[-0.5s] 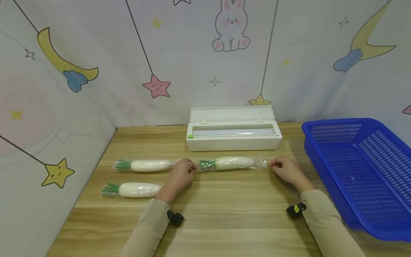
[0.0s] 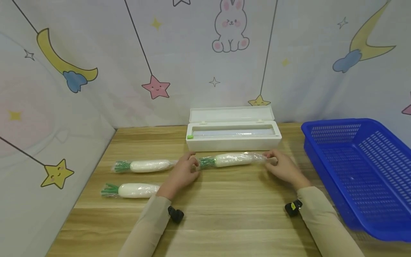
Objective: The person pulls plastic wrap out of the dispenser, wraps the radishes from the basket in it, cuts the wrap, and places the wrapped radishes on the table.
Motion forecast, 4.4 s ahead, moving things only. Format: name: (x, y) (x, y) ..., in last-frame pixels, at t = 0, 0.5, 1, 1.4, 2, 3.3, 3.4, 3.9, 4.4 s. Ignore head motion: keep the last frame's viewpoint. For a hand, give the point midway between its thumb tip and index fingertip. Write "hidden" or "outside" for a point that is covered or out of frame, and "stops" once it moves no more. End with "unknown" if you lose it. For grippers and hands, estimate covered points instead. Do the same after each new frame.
plastic-wrapped white radish: (229, 160) (230, 160) (233, 172) (236, 182) (235, 188) (236, 188) (236, 187) (234, 178) (232, 177)
left hand: (195, 168) (196, 162) (192, 170) (195, 179) (194, 182) (195, 189) (195, 188) (196, 178) (197, 177)
right hand: (260, 160) (257, 160) (267, 168) (267, 175) (264, 184) (268, 184) (267, 184) (262, 176) (258, 174)

